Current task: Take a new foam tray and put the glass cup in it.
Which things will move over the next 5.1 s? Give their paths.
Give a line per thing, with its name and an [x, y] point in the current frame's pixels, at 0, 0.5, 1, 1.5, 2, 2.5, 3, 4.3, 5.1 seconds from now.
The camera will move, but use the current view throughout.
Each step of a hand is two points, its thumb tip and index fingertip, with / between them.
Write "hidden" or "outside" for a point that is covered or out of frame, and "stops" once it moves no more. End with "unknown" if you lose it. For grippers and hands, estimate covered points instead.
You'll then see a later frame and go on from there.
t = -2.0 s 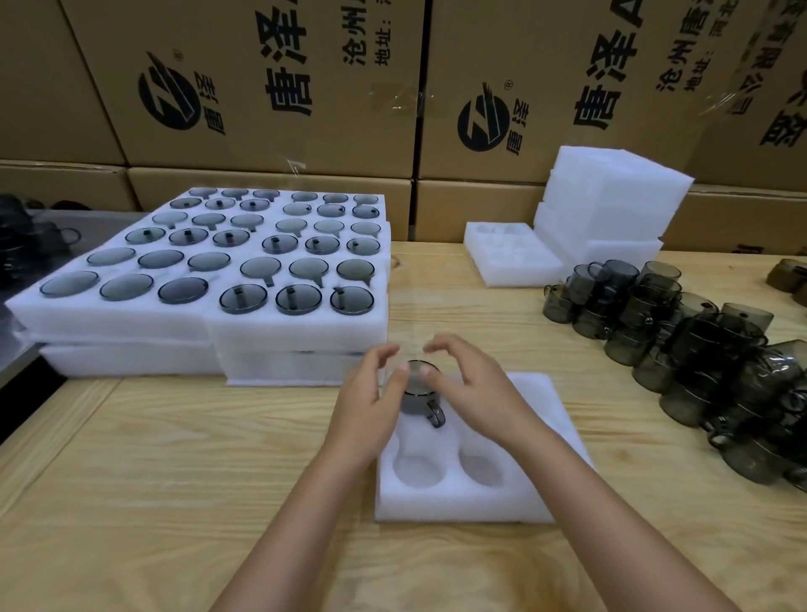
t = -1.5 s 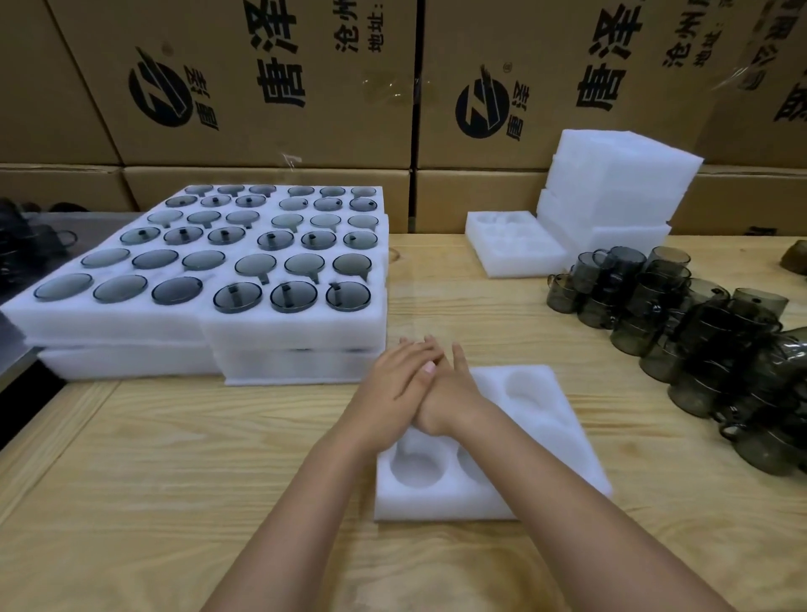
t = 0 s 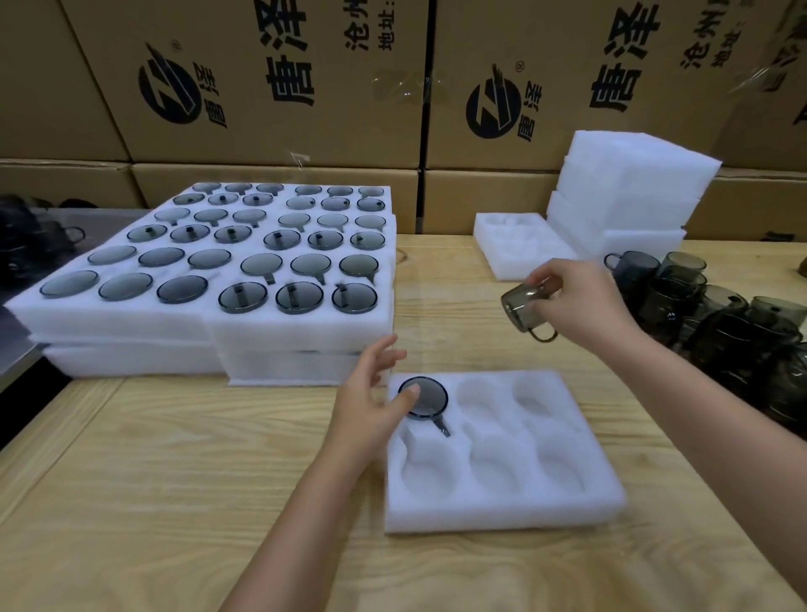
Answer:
smoky glass cup: [527, 308] [492, 367] [488, 392] [486, 393] stops
left hand: [420, 389]/[399, 336] [500, 382]/[486, 347] [467, 374]/[468, 343] [512, 347]/[514, 352] [518, 373]/[519, 359] [438, 363]/[440, 353] [437, 378]/[440, 367] [538, 391]/[539, 351] [534, 385]/[504, 349]
right hand: [535, 303]/[524, 287] [477, 352]/[480, 310] [466, 397]/[458, 351] [455, 382]/[437, 375] [455, 403]/[436, 369] [636, 291]/[672, 271] [682, 307]/[674, 302] [551, 392]/[544, 388] [509, 384]/[505, 349]

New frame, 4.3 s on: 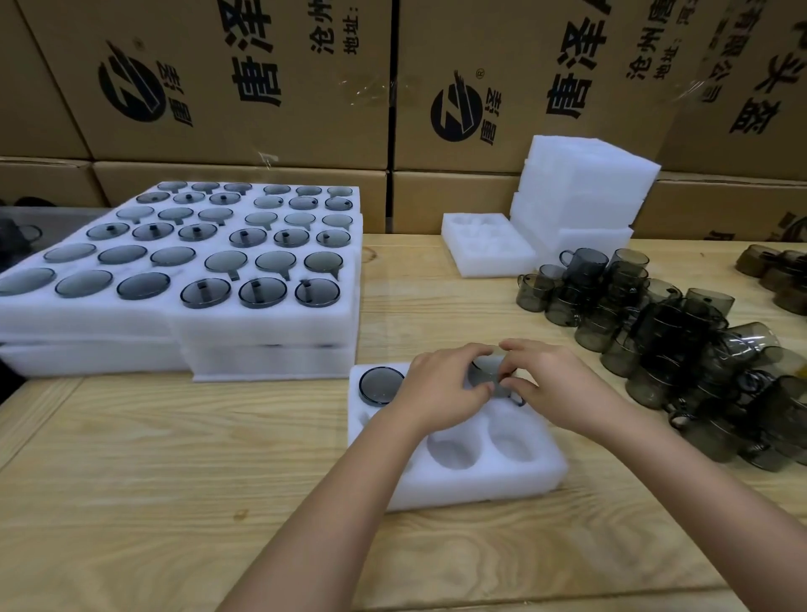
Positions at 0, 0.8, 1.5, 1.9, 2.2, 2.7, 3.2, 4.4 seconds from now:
smoky glass cup: hidden hidden hidden hidden [442, 368] [373, 423] [360, 434] [377, 444]
left hand: [490, 377]/[492, 341] [487, 372]/[462, 340] [356, 391]/[366, 373] [344, 392]/[352, 377] [357, 427]/[348, 387] [352, 418]/[364, 413] [345, 380]/[362, 360] [353, 393]/[357, 369]
right hand: [503, 378]/[497, 375] [466, 372]/[464, 341] [651, 334]/[670, 326] [619, 320]/[626, 314] [457, 374]/[453, 372] [372, 425]/[382, 421] [340, 432]/[369, 405] [581, 365]/[601, 346]

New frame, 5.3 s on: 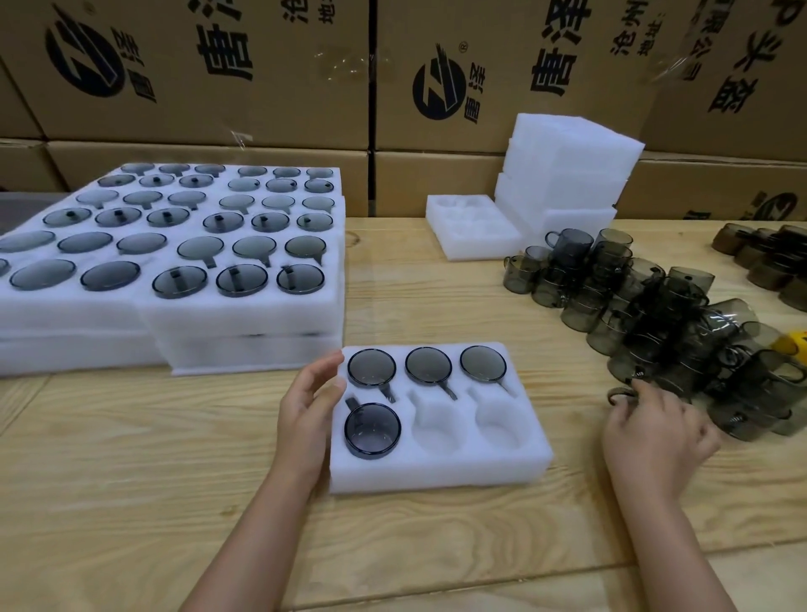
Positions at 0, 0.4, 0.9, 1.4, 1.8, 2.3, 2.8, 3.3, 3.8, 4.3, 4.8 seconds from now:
smoky glass cup: [641, 410] [581, 401] [555, 378] [455, 405] [433, 408] [428, 440] [433, 430] [437, 422] stops
left hand: [342, 384]/[345, 359] [343, 383]/[346, 357] [438, 394]/[441, 343] [452, 435]/[415, 366] [427, 438]/[419, 361] [479, 355]/[483, 328] [470, 386]/[484, 367] [321, 377]/[343, 380] stops
right hand: [629, 406]/[642, 388] [569, 410]/[585, 369] [531, 382]/[567, 343] [426, 415]/[447, 350] [400, 416]/[431, 361] [399, 382]/[379, 341] [396, 420]/[392, 351] [586, 341]/[591, 321] [669, 329]/[725, 315] [669, 337]/[709, 320] [671, 332]/[713, 313]

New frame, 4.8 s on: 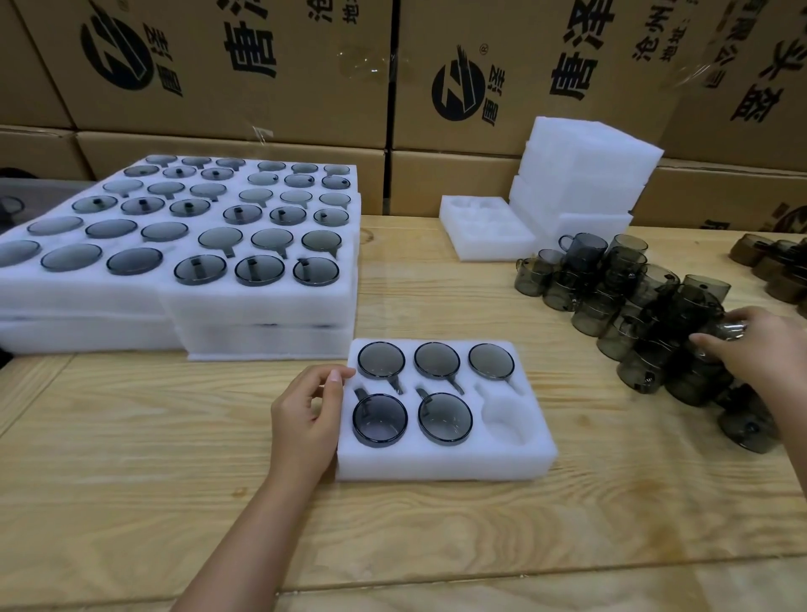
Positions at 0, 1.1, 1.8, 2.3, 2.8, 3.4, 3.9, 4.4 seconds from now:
white six-slot foam tray: [443, 409] [443, 409] [443, 409] [443, 409] [443, 409] [443, 409] [464, 370] [254, 218]
smoky glass cup: [381, 361] [381, 361] [381, 361] [381, 361] [381, 361] [381, 361] [385, 309] [201, 177]
smoky glass cup: [436, 361] [436, 361] [436, 361] [436, 361] [436, 361] [442, 335] [447, 314] [258, 177]
smoky glass cup: [490, 361] [490, 361] [490, 361] [490, 361] [490, 361] [490, 361] [511, 320] [317, 177]
smoky glass cup: [380, 419] [380, 419] [380, 419] [380, 419] [380, 419] [380, 419] [366, 359] [166, 198]
smoky glass cup: [445, 418] [445, 418] [445, 418] [445, 418] [445, 418] [445, 418] [468, 375] [253, 206]
smoky glass cup: [729, 336] [536, 345] [493, 366] [514, 405] [508, 408] [501, 412] [536, 379] [314, 203]
left hand: [333, 374]/[353, 374] [375, 344]/[390, 341] [520, 401]/[478, 330] [484, 401]/[496, 380] [567, 382]/[567, 364] [478, 387]/[465, 341] [355, 377]/[365, 356] [158, 211]/[179, 197]
right hand: [683, 339]/[728, 323] [522, 369]/[536, 306] [497, 369]/[501, 327] [504, 433]/[492, 362] [478, 402]/[476, 335] [509, 383]/[520, 352] [566, 388]/[551, 358] [325, 225]/[322, 196]

